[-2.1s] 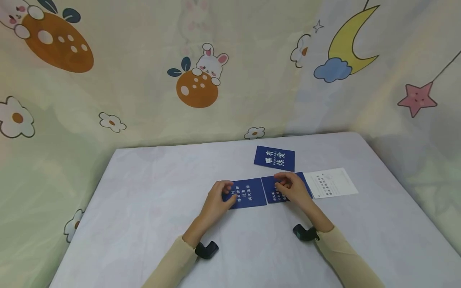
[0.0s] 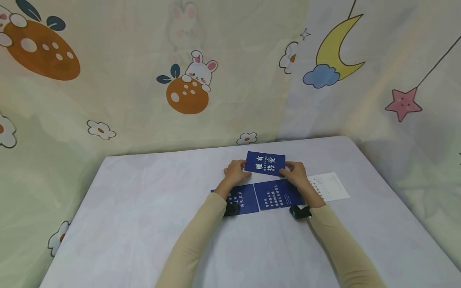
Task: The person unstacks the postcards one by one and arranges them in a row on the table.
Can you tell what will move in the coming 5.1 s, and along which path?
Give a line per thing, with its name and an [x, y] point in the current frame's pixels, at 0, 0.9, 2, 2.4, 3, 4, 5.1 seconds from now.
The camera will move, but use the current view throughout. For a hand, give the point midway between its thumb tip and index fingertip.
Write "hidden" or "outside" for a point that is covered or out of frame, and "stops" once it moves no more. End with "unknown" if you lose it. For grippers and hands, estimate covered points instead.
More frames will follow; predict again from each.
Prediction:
blue postcard with four large white Chinese characters: [265, 164] [263, 163] [259, 168] [255, 171] [249, 175] [234, 183] [213, 191]
left hand: [250, 168] [248, 166] [242, 172] [239, 176] [231, 182] [216, 191] [194, 201]
right hand: [286, 166] [285, 164] [283, 171] [280, 174] [273, 179] [259, 186] [238, 193]

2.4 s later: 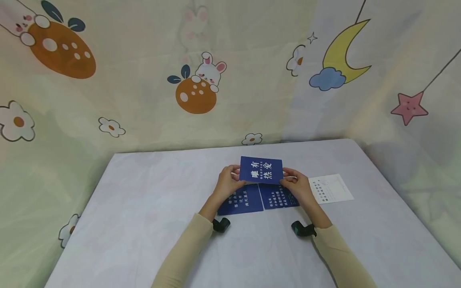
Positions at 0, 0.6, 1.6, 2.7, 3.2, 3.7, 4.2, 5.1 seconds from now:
blue postcard with four large white Chinese characters: [261, 170] [255, 175] [240, 182] [219, 189] [210, 194] [202, 197] [195, 200] [192, 203]
left hand: [245, 175] [237, 181] [222, 189] [201, 198] [193, 203] [184, 205] [177, 206] [174, 212]
right hand: [285, 174] [278, 179] [265, 185] [244, 192] [235, 196] [227, 199] [220, 201] [217, 203]

